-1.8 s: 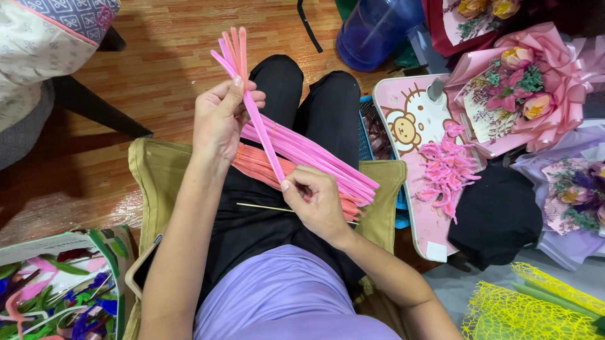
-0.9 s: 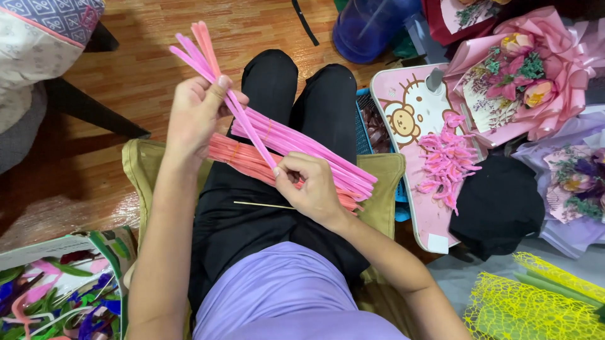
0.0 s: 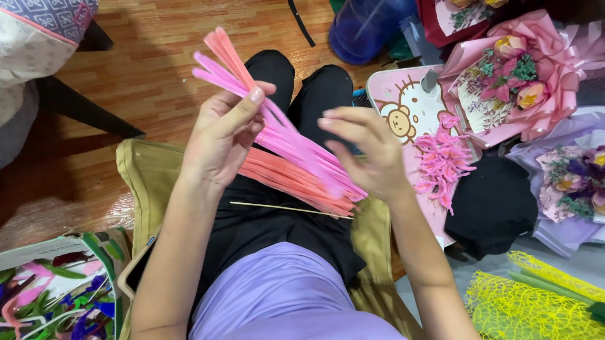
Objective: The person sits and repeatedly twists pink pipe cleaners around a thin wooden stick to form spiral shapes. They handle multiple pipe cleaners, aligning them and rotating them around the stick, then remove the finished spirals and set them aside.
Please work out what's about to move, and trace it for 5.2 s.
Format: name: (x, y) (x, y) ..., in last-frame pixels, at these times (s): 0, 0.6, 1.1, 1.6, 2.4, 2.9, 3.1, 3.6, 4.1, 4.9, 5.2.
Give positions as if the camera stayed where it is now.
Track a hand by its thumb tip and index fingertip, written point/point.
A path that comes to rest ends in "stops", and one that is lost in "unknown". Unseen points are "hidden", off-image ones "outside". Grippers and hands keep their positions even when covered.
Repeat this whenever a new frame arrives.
small bunch of pink and coral pipe cleaners: (265, 106) (280, 125) (287, 124) (295, 172) (282, 93) (288, 105) (289, 106) (301, 114) (298, 120) (300, 115) (306, 110)
left hand: (261, 92)/(271, 88) (278, 114)/(283, 111) (277, 115)/(275, 107) (316, 189)/(287, 199) (281, 83)/(274, 72) (288, 94)/(284, 91) (288, 95)/(285, 94) (315, 112)/(304, 109) (301, 108)/(301, 120) (298, 123)/(298, 72) (318, 128)/(310, 104)
right hand: (326, 139)/(322, 121) (290, 139)/(283, 142) (287, 125)/(296, 127) (310, 166)/(296, 154) (326, 103)/(325, 94) (300, 103)/(297, 108) (300, 107)/(299, 111) (306, 115)/(308, 113) (306, 115)/(303, 111) (308, 114)/(296, 107) (309, 102)/(301, 98)

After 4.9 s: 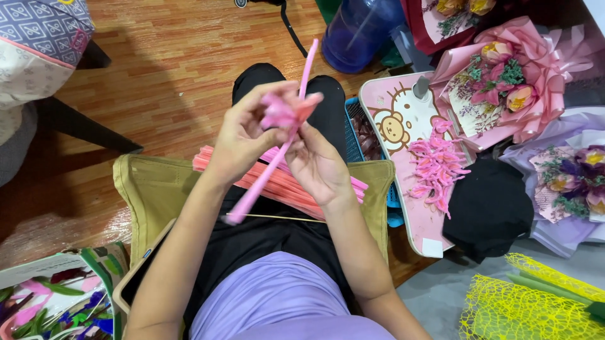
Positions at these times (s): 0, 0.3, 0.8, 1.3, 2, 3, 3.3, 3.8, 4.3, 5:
small bunch of pink and coral pipe cleaners: (293, 125) (299, 120) (294, 141) (293, 140) (269, 121) (293, 140) (291, 141) (278, 132) (275, 134) (255, 131)
left hand: (291, 132)/(290, 84) (311, 136)/(303, 114) (294, 132)/(306, 130) (304, 143)/(308, 133) (264, 116)/(276, 115) (293, 145)/(293, 136) (301, 148)/(298, 127) (273, 138)/(279, 129) (280, 112)/(295, 122) (245, 118)/(261, 123)
right hand: (301, 123)/(289, 117) (301, 112)/(294, 108) (366, 97)/(354, 76) (345, 122)/(349, 102) (310, 138)/(316, 135) (366, 100)/(342, 72) (304, 116)/(308, 123) (316, 157)/(302, 160) (305, 162)/(303, 177) (288, 160)/(287, 157)

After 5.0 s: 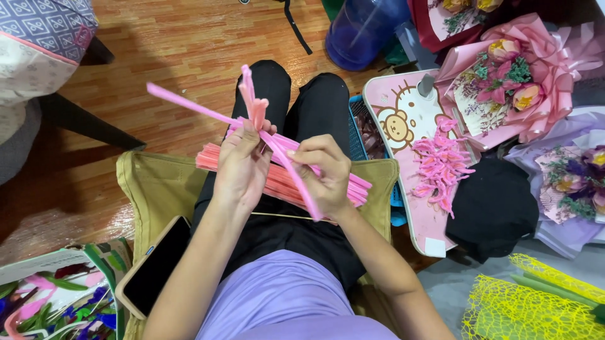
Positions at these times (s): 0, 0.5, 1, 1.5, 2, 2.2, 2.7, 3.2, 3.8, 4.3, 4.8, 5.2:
small bunch of pink and coral pipe cleaners: (258, 130) (283, 138) (288, 144) (291, 150) (279, 137) (276, 133) (285, 139) (292, 146) (286, 144) (283, 142) (294, 153) (288, 151)
left hand: (248, 117)/(264, 122) (289, 133)/(286, 139) (295, 144)/(291, 147) (299, 149)/(297, 151) (283, 132)/(279, 129) (276, 127)/(277, 131) (286, 133)/(284, 134) (298, 141)/(297, 140) (289, 140)/(287, 138) (284, 139)/(285, 139) (300, 153)/(294, 157) (292, 150)/(288, 157)
right hand: (291, 160)/(290, 156) (330, 118)/(319, 107) (320, 133)/(316, 125) (322, 91)/(303, 53) (300, 148)/(295, 142) (294, 154)/(291, 154) (298, 139)/(292, 115) (318, 122)/(309, 108) (329, 116)/(321, 120) (328, 132)/(320, 135) (336, 112)/(336, 131) (328, 126)/(326, 127)

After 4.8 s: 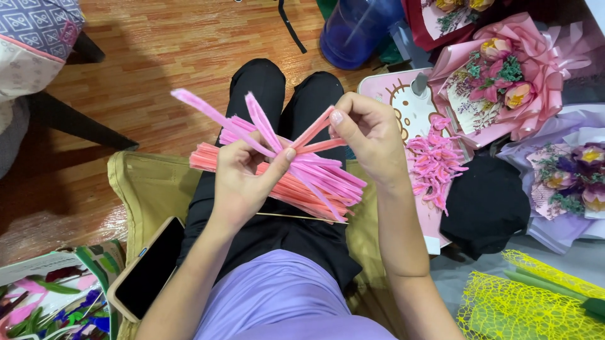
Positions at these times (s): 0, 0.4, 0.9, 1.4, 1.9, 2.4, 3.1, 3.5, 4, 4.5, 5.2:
small bunch of pink and coral pipe cleaners: (288, 152) (283, 150) (282, 147) (293, 150) (303, 168) (296, 152) (292, 148) (282, 139) (242, 122) (249, 127) (276, 144)
thin wooden stick: (286, 216) (286, 216) (286, 216) (286, 216) (286, 216) (286, 216) (286, 216) (286, 216) (282, 218) (284, 222) (359, 103)
left hand: (295, 152)/(289, 156) (287, 149)/(283, 156) (286, 146)/(283, 151) (304, 144)/(309, 146) (303, 179)/(303, 190) (297, 149)/(303, 140) (294, 145)/(296, 146) (284, 135)/(287, 136) (239, 116)/(252, 113) (248, 120)/(252, 125) (277, 140)/(277, 150)
right hand: (330, 110)/(331, 130) (322, 125)/(320, 125) (326, 104)/(316, 117) (300, 122)/(257, 121) (301, 155)/(253, 145) (342, 117)/(275, 141) (336, 110)/(303, 155) (355, 108)/(279, 92) (278, 219)/(281, 215) (278, 221)/(281, 220) (361, 106)/(366, 63)

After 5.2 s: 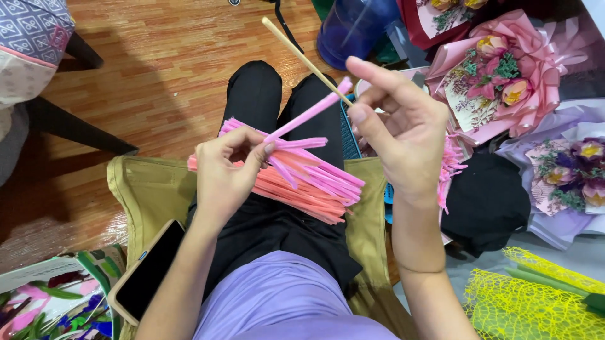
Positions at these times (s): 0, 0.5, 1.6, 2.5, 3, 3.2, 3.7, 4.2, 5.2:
small bunch of pink and coral pipe cleaners: (271, 144) (266, 143) (264, 139) (276, 118) (274, 126) (280, 135) (285, 128) (273, 145) (289, 143)
thin wooden stick: (348, 102) (363, 104) (379, 93) (355, 140) (368, 119) (341, 168) (350, 157) (354, 120) (338, 162)
left hand: (272, 141)/(273, 151) (268, 138)/(266, 149) (255, 121)/(257, 159) (283, 109)/(274, 133) (285, 119)/(276, 133) (296, 138)/(274, 142) (284, 119)/(275, 130) (276, 144)/(275, 146) (286, 135)/(277, 143)
right hand: (352, 105)/(356, 62) (365, 96)/(367, 94) (351, 71)/(349, 77) (323, 153)/(329, 160) (329, 120)/(334, 132) (336, 169)/(333, 172) (324, 174)/(328, 175) (327, 119)/(322, 116) (302, 192)/(313, 190)

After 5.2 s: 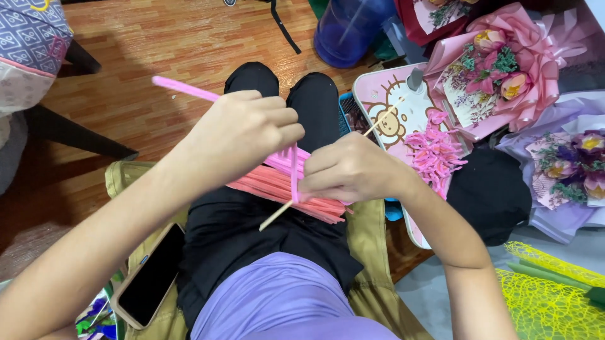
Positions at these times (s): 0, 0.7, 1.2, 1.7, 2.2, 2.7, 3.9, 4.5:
small bunch of pink and coral pipe cleaners: (285, 144) (291, 156) (296, 159) (289, 126) (291, 149) (292, 129) (284, 144) (281, 148)
thin wooden stick: (335, 162) (362, 122) (364, 134) (393, 126) (355, 139) (380, 125) (340, 144) (339, 147)
left hand: (283, 135)/(274, 144) (294, 147)/(289, 155) (302, 155)/(299, 158) (286, 121)/(286, 126) (297, 140)/(286, 148) (292, 126)/(295, 131) (285, 128)/(291, 134) (281, 137)/(278, 143)
right hand: (300, 193)/(311, 190) (326, 113)/(325, 121) (315, 138)/(316, 143) (323, 127)/(327, 134) (317, 149)/(317, 149) (324, 129)/(323, 137) (307, 134)/(315, 151) (299, 145)/(303, 146)

